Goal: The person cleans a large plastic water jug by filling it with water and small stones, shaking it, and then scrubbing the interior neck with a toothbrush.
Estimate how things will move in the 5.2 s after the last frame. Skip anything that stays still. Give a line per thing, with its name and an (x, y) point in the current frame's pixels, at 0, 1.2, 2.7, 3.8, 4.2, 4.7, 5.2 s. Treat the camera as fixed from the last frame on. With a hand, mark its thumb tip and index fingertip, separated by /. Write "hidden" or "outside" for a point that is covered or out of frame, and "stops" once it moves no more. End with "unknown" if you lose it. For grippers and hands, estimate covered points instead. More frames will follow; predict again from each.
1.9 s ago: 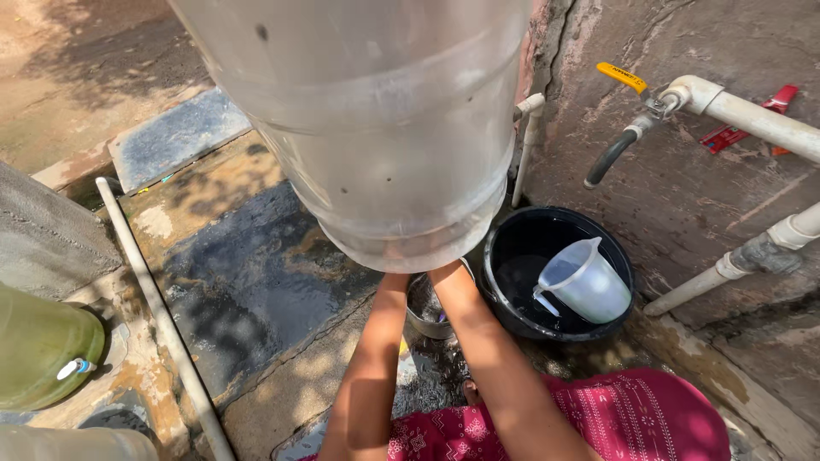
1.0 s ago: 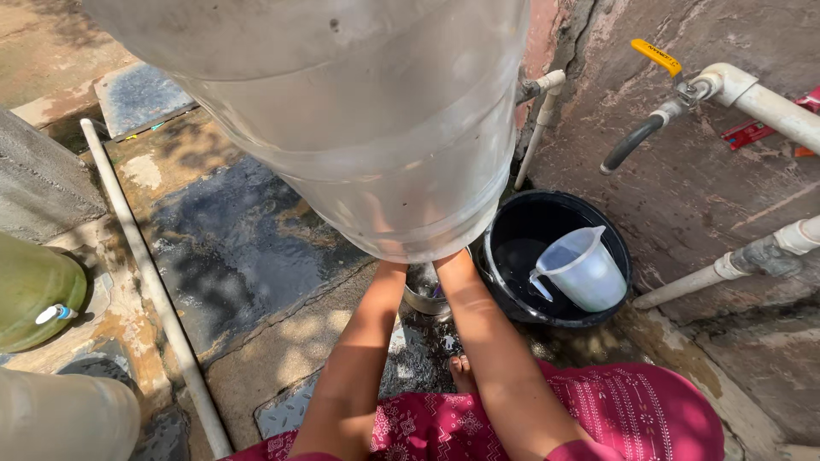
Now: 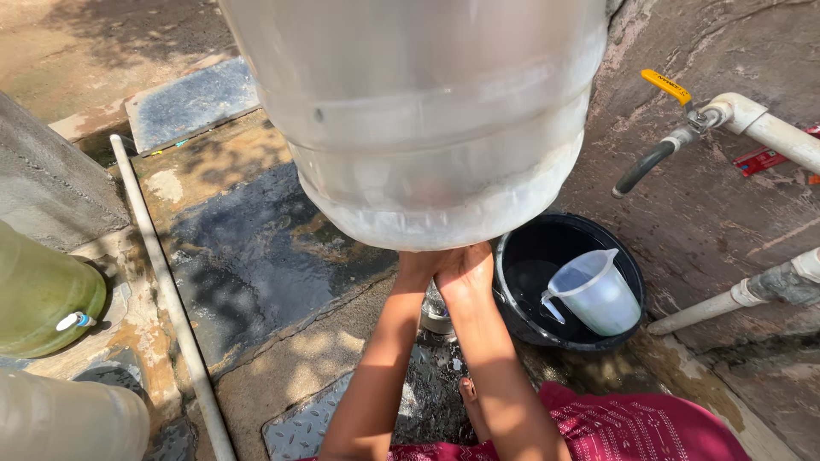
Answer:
large clear plastic water jug: (423, 109) (429, 108) (428, 104) (403, 130) (265, 157) (327, 286) (307, 285)
white plastic mug with handle: (596, 292) (596, 292) (596, 292) (596, 292) (596, 292) (596, 292) (596, 271)
left hand: (456, 226)/(438, 210) (454, 207)/(435, 192) (433, 210)/(418, 196) (458, 198)/(447, 186) (394, 136)/(409, 134) (291, 229)/(329, 202) (255, 234)/(328, 233)

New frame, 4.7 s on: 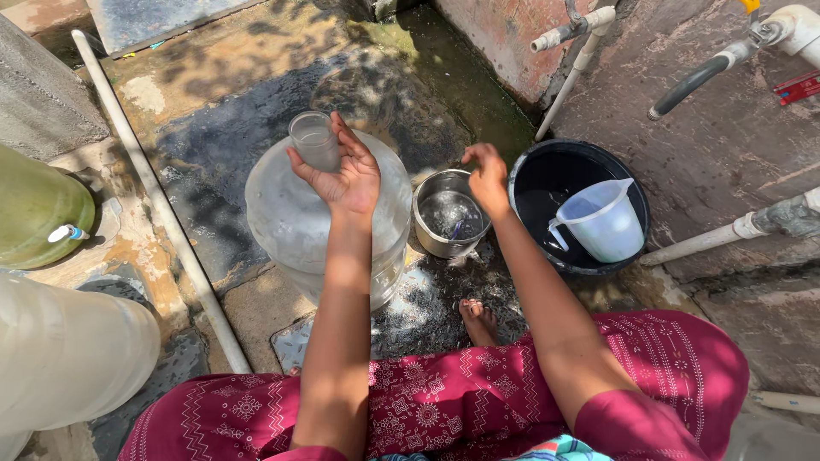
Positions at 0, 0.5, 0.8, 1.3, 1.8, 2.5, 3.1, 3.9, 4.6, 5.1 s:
large clear plastic water jug: (327, 211) (305, 209) (305, 209) (305, 209) (305, 209) (305, 209) (305, 209) (327, 198) (315, 215) (231, 161)
white plastic mug with handle: (602, 222) (613, 209) (594, 216) (570, 204) (226, 191) (99, 173) (125, 103) (568, 226) (578, 241) (578, 241)
left hand: (287, 145)/(331, 116) (246, 149)/(330, 152) (251, 156)/(309, 170) (292, 179)/(249, 163) (307, 188)/(244, 164) (291, 191)/(254, 164) (270, 197)/(261, 170) (267, 250)/(272, 251) (249, 276)/(271, 272) (201, 287)/(218, 258)
right hand: (479, 175)/(469, 161) (565, 225)/(568, 207) (562, 229)/(558, 226) (568, 165)/(586, 173) (377, 138)/(403, 118) (301, 125)/(317, 96) (294, 103)/(305, 90) (551, 202)/(575, 182) (287, 169)/(301, 132) (55, 70)/(73, 19)

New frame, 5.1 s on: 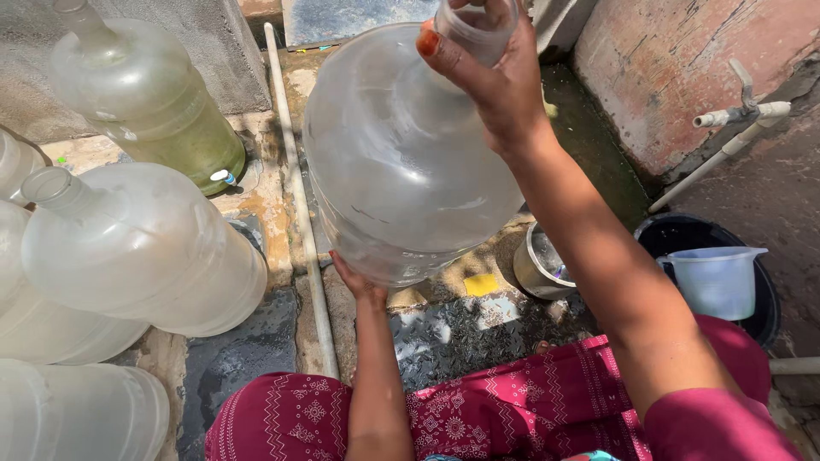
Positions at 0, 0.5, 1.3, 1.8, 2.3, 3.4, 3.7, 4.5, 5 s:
large clear plastic water jug: (413, 154) (448, 131) (453, 131) (546, 124) (606, 95) (660, 121) (614, 101) (774, 131) (659, 79)
left hand: (331, 256)/(344, 236) (287, 206)/(288, 186) (431, 123)/(419, 15) (640, 114)/outside (710, 122)/outside (603, 250)/(557, 181) (617, 228)/(567, 168) (634, 226)/(589, 168) (648, 217)/(602, 165)
right hand: (436, 46)/(455, 16) (724, 54)/(733, 27) (501, 229)/(480, 226) (500, 217)/(479, 208) (509, 201)/(489, 188) (576, 217)/(559, 203) (589, 204)/(573, 189) (617, 217)/(602, 198) (598, 216)/(585, 199)

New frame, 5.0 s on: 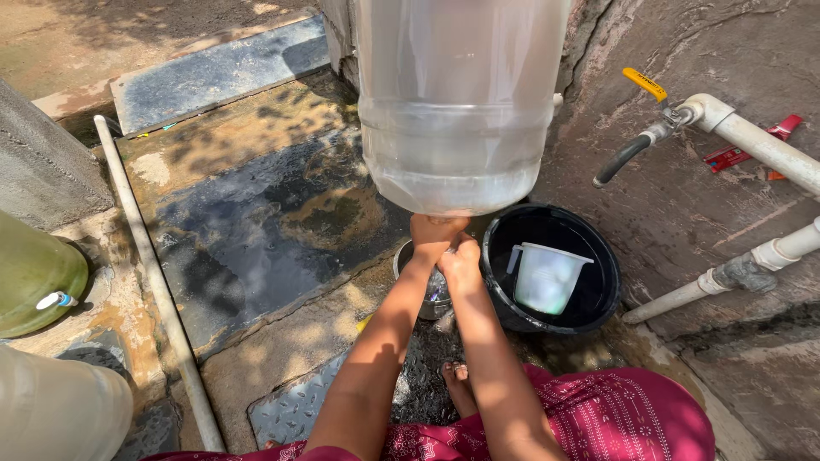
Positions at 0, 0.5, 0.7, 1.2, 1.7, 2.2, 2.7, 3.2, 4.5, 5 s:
large clear plastic water jug: (459, 96) (491, 136) (518, 137) (499, 108) (460, 106) (404, 118) (250, 236) (290, 296) stops
white plastic mug with handle: (547, 278) (547, 278) (547, 278) (547, 278) (547, 278) (547, 278) (547, 278) (547, 278) (492, 187) (149, 276)
left hand: (479, 220)/(436, 182) (457, 228)/(424, 193) (462, 224)/(430, 190) (471, 204)/(439, 174) (461, 198)/(432, 172) (432, 189)/(408, 167) (278, 179)/(340, 143) (235, 241)/(325, 221) (299, 246)/(248, 235) (269, 239)/(229, 227)
right hand: (459, 224)/(444, 212) (461, 229)/(445, 217) (469, 233)/(453, 222) (457, 216)/(441, 207) (459, 233)/(447, 233) (452, 201)/(439, 188) (276, 157)/(292, 150) (352, 184)/(364, 169) (518, 181)/(533, 176) (301, 214)/(307, 183)

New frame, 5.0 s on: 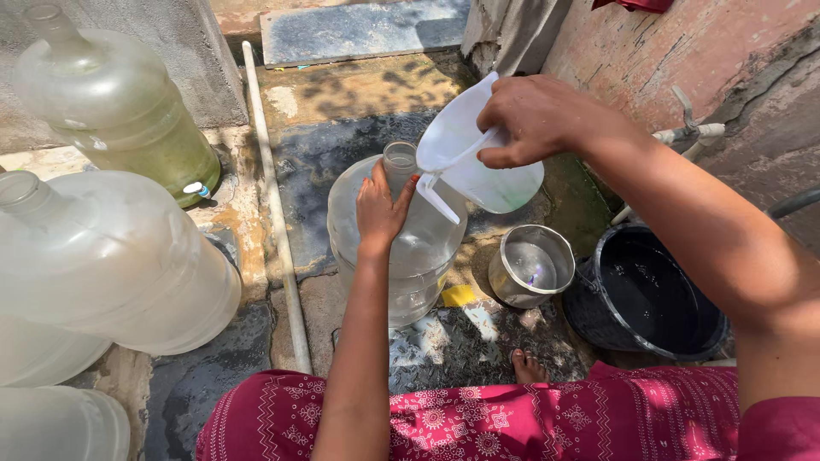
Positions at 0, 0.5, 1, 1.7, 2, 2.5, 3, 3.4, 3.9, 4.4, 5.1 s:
large clear plastic water jug: (397, 237) (401, 233) (401, 230) (398, 225) (403, 237) (445, 179) (427, 171) (439, 120) (364, 254) (446, 130) (403, 144)
white plastic mug with handle: (480, 151) (451, 125) (469, 94) (646, 280) (659, 274) stops
left hand: (419, 177)/(383, 156) (420, 179)/(384, 162) (425, 198)/(384, 160) (328, 238)/(330, 236) (342, 266)/(345, 266) (349, 258)/(356, 259) (321, 267)/(336, 249) (279, 152)/(270, 127) (296, 186)/(252, 214) (285, 158)/(269, 113) (238, 145)/(240, 129)
right hand: (490, 156)/(495, 131) (452, 144)/(465, 113) (442, 158)/(457, 135) (604, 240)/(627, 216) (374, 178)/(412, 137) (478, 38)/(522, 2) (446, 85)/(470, 12) (691, 108)/(645, 121) (502, 245)/(497, 247) (626, 155)/(601, 145) (604, 178)/(586, 176)

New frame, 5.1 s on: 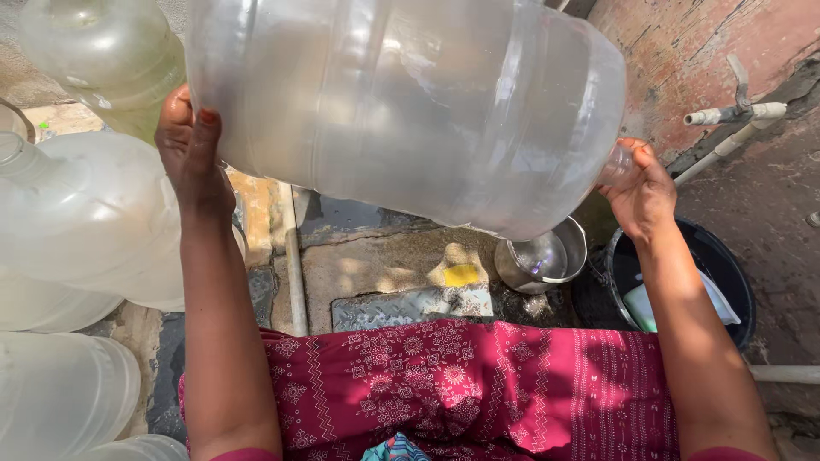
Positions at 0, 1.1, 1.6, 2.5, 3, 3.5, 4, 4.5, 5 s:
large clear plastic water jug: (410, 109) (441, 110) (574, 138) (582, 87) (567, 79) (579, 86) (573, 75) (566, 59) (571, 47)
right hand: (643, 152)/(622, 149) (517, 175)/(493, 165) (507, 206)/(486, 194) (509, 184)/(488, 172) (527, 190)/(510, 177) (573, 183)/(552, 165) (543, 168)/(515, 164) (526, 165)/(499, 162) (506, 171)/(479, 166)

